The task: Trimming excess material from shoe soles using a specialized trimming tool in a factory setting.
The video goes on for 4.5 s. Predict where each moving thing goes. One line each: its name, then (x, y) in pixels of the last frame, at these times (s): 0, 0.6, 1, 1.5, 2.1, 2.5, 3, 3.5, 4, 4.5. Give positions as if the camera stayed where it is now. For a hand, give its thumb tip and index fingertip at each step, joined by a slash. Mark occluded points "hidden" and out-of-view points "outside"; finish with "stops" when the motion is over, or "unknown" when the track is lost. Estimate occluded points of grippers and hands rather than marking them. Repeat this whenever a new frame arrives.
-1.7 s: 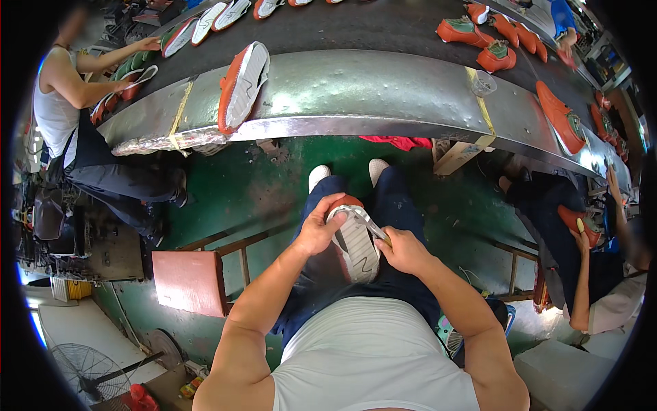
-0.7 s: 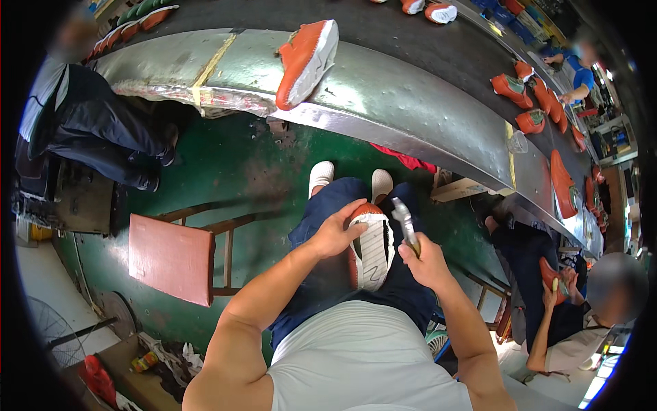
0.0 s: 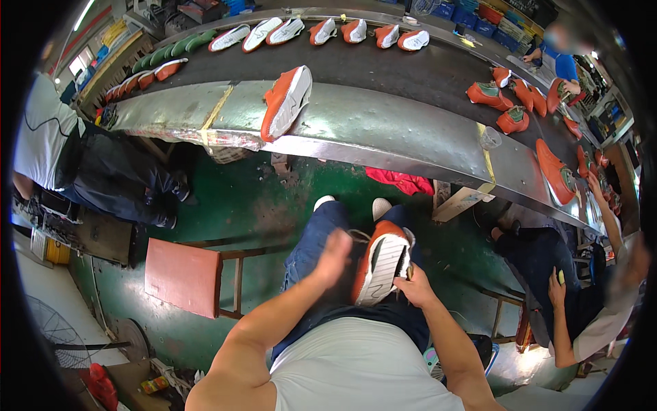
metal lasting pliers: (409, 263) (421, 269) (392, 288) (396, 271) (411, 254) (400, 258) (426, 284) (410, 284) (388, 280) (392, 271)
orange shoe with white underside: (382, 264) (384, 267) (390, 271) (386, 263) (392, 262) (385, 266) (393, 256) (381, 271) stops
left hand: (352, 247)/(349, 237) (365, 280)/(379, 264) (370, 297)/(367, 262) (366, 264)/(365, 254) (382, 279)/(390, 257) (371, 283)/(362, 264) (369, 274)/(377, 233) (372, 280)/(373, 257) (363, 264)/(371, 259) (373, 269)/(367, 248)
right hand: (392, 278)/(392, 266) (410, 288)/(409, 286) (408, 302)/(412, 292) (406, 283)/(411, 276) (409, 265)/(414, 265) (403, 272)/(409, 274) (413, 303)/(413, 293) (414, 305)/(413, 294) (400, 298)/(407, 294) (395, 288)/(398, 285)

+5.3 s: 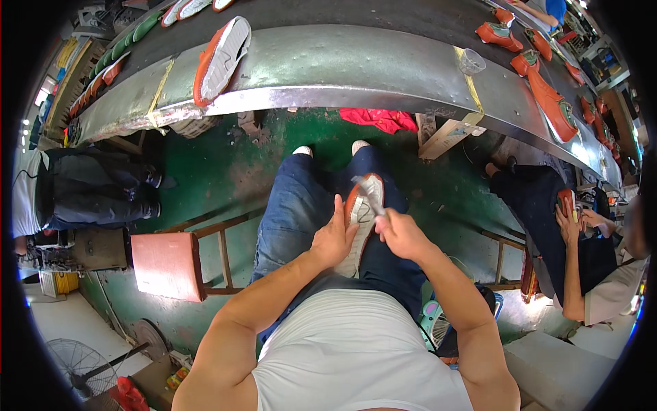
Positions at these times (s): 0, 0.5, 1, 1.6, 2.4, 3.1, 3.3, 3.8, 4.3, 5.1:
metal lasting pliers: (373, 200) (383, 249) (374, 268) (394, 224) (397, 223) (391, 220) (369, 236) (334, 246) (325, 223) (350, 217)
orange shoe with white underside: (359, 223) (354, 226) (359, 230) (345, 213) outside outside stops
orange shoe with white underside: (222, 61) (222, 61) (222, 61) (222, 61) (222, 61) (275, 180) (309, 230) (306, 242) (305, 234) (329, 274)
left hand: (354, 227)/(339, 197) (356, 227)/(349, 202) (353, 248)/(340, 217) (337, 229)/(333, 196) (322, 15)/(317, 8) (254, 128)/(270, 119) (300, 205)/(291, 166) (293, 213)/(293, 183) (290, 203)/(293, 181) (339, 306)/(316, 249)
right hand: (377, 217)/(382, 226) (389, 267)/(396, 265) (384, 280)/(394, 276) (398, 229)/(388, 240) (404, 225)/(389, 239) (391, 235)/(384, 241) (373, 260)/(370, 251) (337, 260)/(328, 262) (344, 246)/(347, 230) (336, 251)/(333, 231)

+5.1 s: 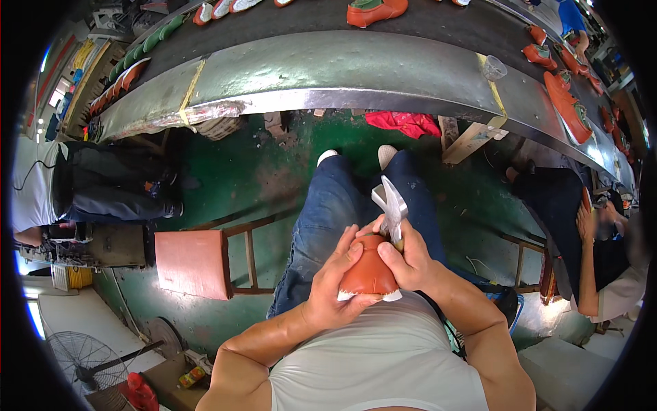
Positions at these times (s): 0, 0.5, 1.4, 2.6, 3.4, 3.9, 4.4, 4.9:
metal lasting pliers: (393, 213) (392, 166) (405, 239) (404, 209) (441, 230) (416, 240) (405, 236) (412, 223)
orange shoe with white underside: (369, 269) (365, 228) (392, 229) (387, 226) (397, 201) (384, 225) (388, 228) (391, 225)
left hand: (380, 299)/(362, 243) (348, 236)/(342, 220) (380, 252)/(374, 215) (381, 236)/(390, 213) (394, 215)/(385, 166) (372, 223)/(371, 220) (375, 218)/(379, 211) (385, 231)/(371, 204)
right hand: (380, 245)/(376, 226) (388, 185)/(388, 194) (419, 252)/(422, 243) (410, 224)/(418, 226) (434, 245)/(430, 241) (424, 259)/(424, 253) (421, 253)/(427, 249) (423, 241)/(424, 229)

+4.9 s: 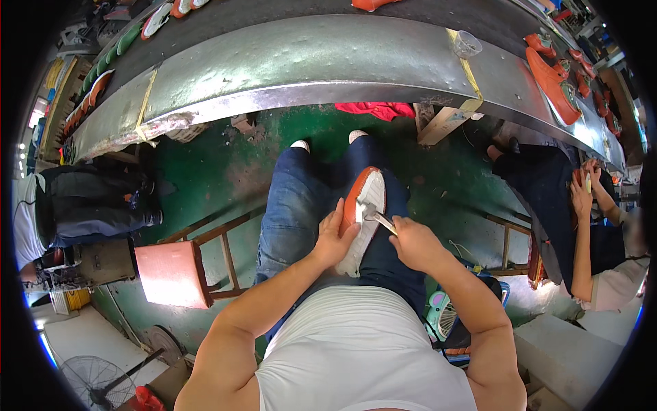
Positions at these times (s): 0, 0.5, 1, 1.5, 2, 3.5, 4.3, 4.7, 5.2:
metal lasting pliers: (380, 219) (394, 206) (377, 201) (367, 241) (389, 248) (366, 239) stops
orange shoe with white underside: (360, 220) (360, 221) (363, 223) (364, 223) (347, 156) (373, 48) outside stops
orange shoe with S-marked white underside: outside outside outside outside outside outside outside outside (255, 19)
orange shoe with S-marked white underside: outside outside outside outside outside outside outside outside (226, 33)
left hand: (353, 228)/(337, 200) (357, 226)/(361, 199) (359, 235)/(341, 202) (357, 250)/(342, 210) (308, 152)/(353, 150) (345, 44)/(375, 57) outside outside (226, 58)/(216, 69)
right hand: (392, 238)/(393, 225) (392, 222)/(391, 230) (383, 225)/(391, 234) (379, 258)/(387, 260) (393, 271)/(405, 267) (430, 45)/(428, 45) (412, 84)/(426, 68) (411, 87)/(423, 71) (396, 122)/(404, 112)

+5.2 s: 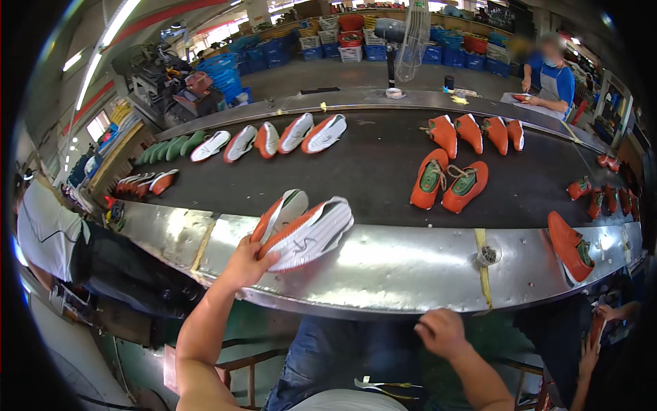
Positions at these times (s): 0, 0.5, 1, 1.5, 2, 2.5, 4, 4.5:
metal lasting pliers: (384, 387) (382, 397) (424, 340) (416, 332) (381, 330) (405, 324) (380, 366) (384, 343)
orange shoe with S-marked white underside: (306, 235) (297, 257) (355, 408) outside outside outside (317, 401) (320, 392)
orange shoe with S-marked white underside: (279, 215) (256, 248) stops
left hand: (279, 258)/(269, 257) (321, 231)/(307, 206) (374, 389)/(372, 359) (356, 369)/(354, 366) (342, 396)/(346, 366) (326, 392)/(327, 373) (321, 369)/(323, 354) (316, 379)/(314, 362)
right hand: (414, 331)/(421, 324) outside/(390, 406) (411, 380)/(407, 379) (389, 392)/(391, 378) (348, 391)/(358, 371) (364, 382)/(365, 377) outside/(361, 408) (342, 390)/(358, 382)

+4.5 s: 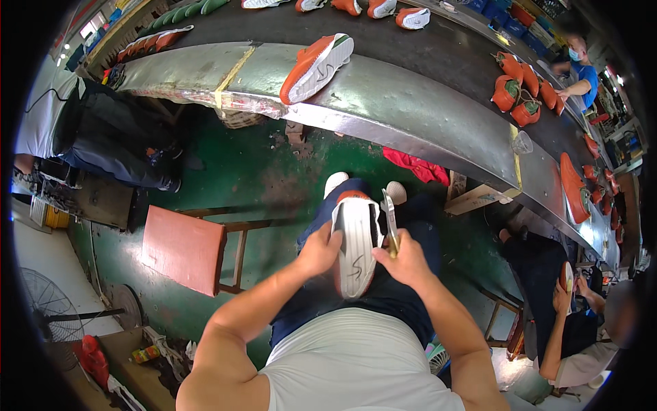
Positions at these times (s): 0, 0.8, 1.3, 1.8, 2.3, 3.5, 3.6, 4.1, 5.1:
metal lasting pliers: (391, 223) (429, 274) (395, 281) (413, 266) (413, 250) (414, 283) (410, 276) (400, 280) (428, 251)
orange shoe with S-marked white underside: (355, 245) (389, 261) (389, 263) (396, 260) (396, 260) (390, 263) (398, 264) (391, 262) (396, 265)
left hand: (340, 235)/(337, 216) (371, 283)/(377, 246) (373, 253)/(374, 251) (388, 267)/(397, 247) (382, 269)/(382, 246) (375, 266)/(377, 253) (382, 266)/(383, 261) (388, 258)/(384, 242) (393, 264)/(405, 245)
right hand: (373, 248)/(388, 242) (424, 294)/(424, 288) (404, 299)/(408, 291) (420, 287)/(425, 281) (416, 265)/(422, 268) (420, 305)/(420, 287) (418, 297)/(419, 277) (402, 297)/(404, 290) (427, 267)/(422, 276)

